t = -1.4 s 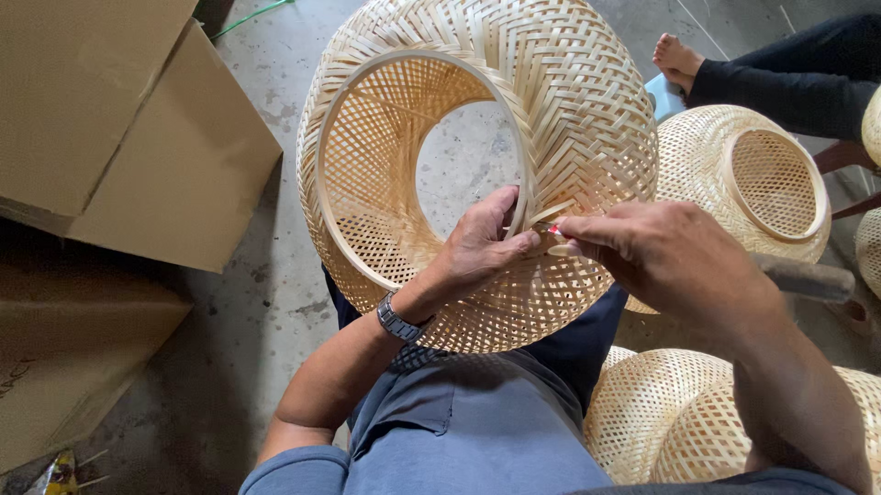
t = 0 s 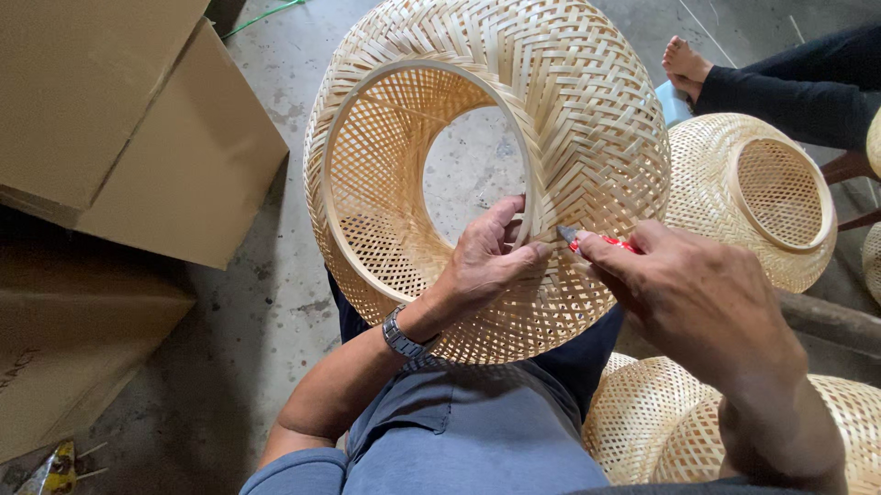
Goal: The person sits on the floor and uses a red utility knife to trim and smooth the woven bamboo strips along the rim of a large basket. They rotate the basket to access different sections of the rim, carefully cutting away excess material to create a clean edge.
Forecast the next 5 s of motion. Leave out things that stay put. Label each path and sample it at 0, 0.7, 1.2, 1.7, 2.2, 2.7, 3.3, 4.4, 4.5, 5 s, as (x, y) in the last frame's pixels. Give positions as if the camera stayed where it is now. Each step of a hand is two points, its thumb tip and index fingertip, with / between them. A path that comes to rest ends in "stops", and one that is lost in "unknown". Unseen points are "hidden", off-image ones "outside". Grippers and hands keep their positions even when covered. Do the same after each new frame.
large woven bamboo basket: (486, 176) (488, 176) (487, 174) (485, 173) (486, 173) (486, 171) (474, 169) (460, 157) stops
red utility knife: (589, 242) (591, 241) (580, 240) (577, 236) (580, 238) (572, 235) (567, 233) (588, 242) (590, 240) (587, 224)
left hand: (544, 247)/(548, 202) (550, 250)/(551, 212) (547, 248)/(547, 204) (543, 246)/(548, 209) (548, 246)/(549, 204) (547, 249)/(558, 210) (534, 239)/(553, 223) (546, 237)/(555, 208) (546, 238)/(554, 211) (532, 229)/(545, 209)
right hand: (593, 278)/(577, 238) (597, 278)/(579, 242) (590, 275)/(570, 239) (587, 271)/(574, 242) (588, 276)/(571, 242) (587, 267)/(568, 243) (585, 262)/(566, 235) (603, 269)/(583, 229) (603, 267)/(581, 226) (596, 255)/(585, 224)

